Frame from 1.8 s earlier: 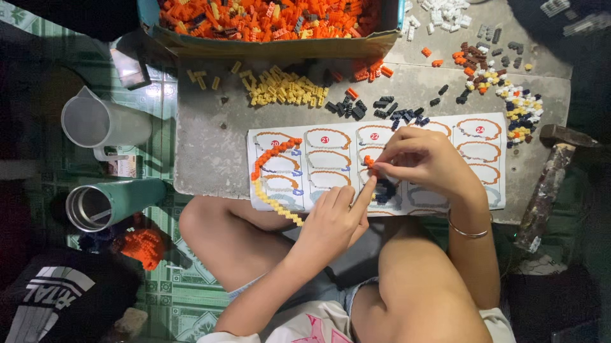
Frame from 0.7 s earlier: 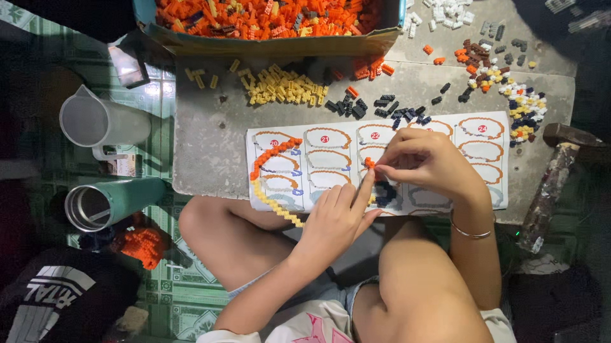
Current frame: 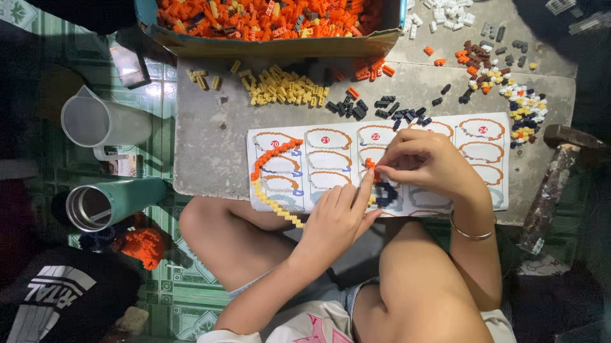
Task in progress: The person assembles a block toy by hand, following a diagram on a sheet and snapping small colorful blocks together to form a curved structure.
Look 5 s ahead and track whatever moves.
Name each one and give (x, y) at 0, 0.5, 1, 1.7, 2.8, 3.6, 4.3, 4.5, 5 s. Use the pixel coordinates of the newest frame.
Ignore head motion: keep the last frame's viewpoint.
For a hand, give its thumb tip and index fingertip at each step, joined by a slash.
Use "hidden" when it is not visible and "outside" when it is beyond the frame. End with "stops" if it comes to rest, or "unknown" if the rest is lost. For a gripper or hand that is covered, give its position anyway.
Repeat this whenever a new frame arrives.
curved orange, yellow and black block structure: (287, 215) (288, 216) (288, 216) (288, 217) (288, 218) (286, 217) (330, 225) stops
small orange block: (440, 62) (440, 62) (440, 62) (440, 62) (440, 62) (439, 62) (373, 161) (359, 161) (360, 157)
left hand: (382, 210)/(372, 171) (382, 209)/(372, 169) (384, 209)/(372, 166) (384, 207)/(370, 166) (386, 209)/(370, 166) (380, 208)/(370, 166) (365, 180)/(372, 165) (360, 167)/(362, 154) (359, 162)/(361, 153)
right hand: (379, 169)/(380, 164) (379, 170)/(381, 165) (380, 170)/(380, 166) (378, 170)/(380, 167) (404, 138)/(401, 123) (440, 59)/(440, 61) (376, 174)/(369, 135) (393, 160)/(394, 142) (373, 173)/(378, 161)

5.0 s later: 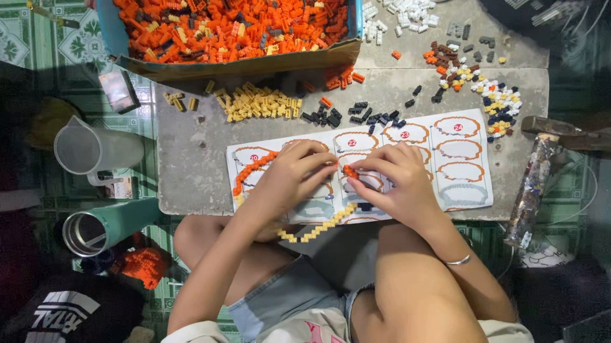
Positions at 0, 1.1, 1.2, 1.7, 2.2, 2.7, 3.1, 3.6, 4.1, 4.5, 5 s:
curved orange, yellow and black block structure: (307, 236) (311, 236) (312, 236) (312, 236) (313, 238) (311, 236) (309, 237) (312, 229) (314, 222) stops
small orange block: (335, 165) (345, 167) (345, 166) (346, 166) (347, 168) (347, 167) (347, 166) stops
left hand: (335, 169)/(337, 160) (342, 166)/(342, 159) (342, 166)/(342, 159) (343, 166)/(343, 159) (340, 166)/(339, 167) (343, 163)/(344, 159) (334, 157)/(341, 138) (308, 195)/(324, 182) (307, 195)/(325, 173) stops
right hand: (350, 179)/(353, 167) (351, 179)/(354, 167) (351, 178)/(354, 166) (351, 178)/(354, 165) (351, 178)/(354, 165) (380, 175)/(373, 165) (366, 189)/(363, 176) (362, 191)/(357, 178) stops

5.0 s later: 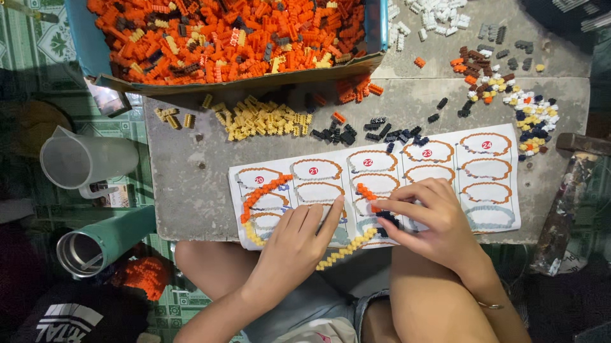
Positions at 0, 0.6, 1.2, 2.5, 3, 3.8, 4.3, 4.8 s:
right hand: (378, 220)/(373, 204) (379, 218)/(369, 200) (382, 218)/(371, 202) (378, 220)/(367, 198) (378, 219)/(365, 197) (378, 215)/(363, 195) stops

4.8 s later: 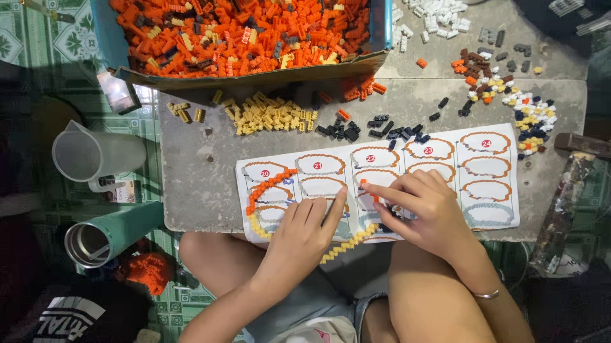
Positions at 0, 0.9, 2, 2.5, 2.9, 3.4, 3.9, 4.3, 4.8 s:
curved orange, yellow and black block structure: (330, 255) (318, 263) stops
small orange block: (364, 181) (349, 189) (364, 184) stops
left hand: (321, 215)/(343, 189) (314, 206)/(318, 188) (359, 184)/(359, 176) (360, 184)/(360, 176) (360, 184)/(360, 177) (360, 184)/(361, 179) (354, 185)/(359, 177) (358, 184)/(359, 177) (360, 184)/(360, 176)
right hand: (377, 202)/(364, 186) (352, 194)/(355, 188) (372, 193)/(376, 185) stops

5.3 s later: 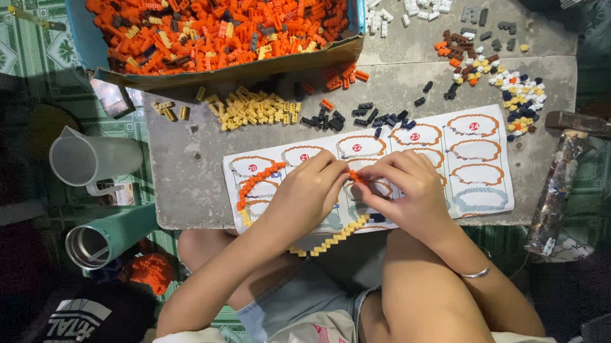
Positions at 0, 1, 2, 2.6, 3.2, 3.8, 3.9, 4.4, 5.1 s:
curved orange, yellow and black block structure: (310, 252) (311, 253) (311, 254) (311, 253) (311, 254) (312, 253) (317, 253) (339, 239) (310, 256)
left hand: (346, 174)/(347, 168) (344, 175)/(345, 169) (345, 176)/(346, 170) (345, 177)/(346, 170) (340, 178)/(344, 169) (338, 175)/(343, 173) (340, 179)/(344, 175) (346, 176)/(344, 184) (327, 188)/(334, 178)

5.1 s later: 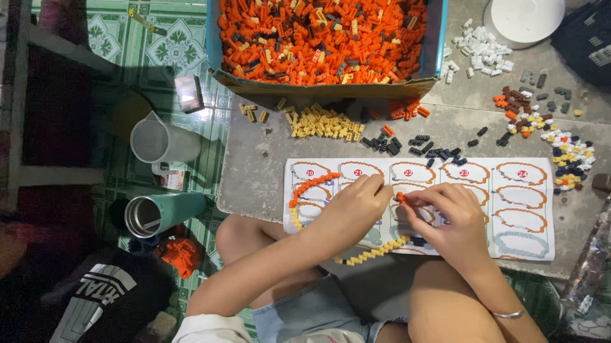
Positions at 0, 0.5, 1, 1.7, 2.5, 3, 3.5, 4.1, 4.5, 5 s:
left hand: (375, 202)/(385, 194) (395, 196)/(397, 185) (396, 195)/(396, 186) (398, 192)/(397, 187) (390, 196)/(393, 192) (387, 197)/(395, 196) (394, 197)/(404, 192) stops

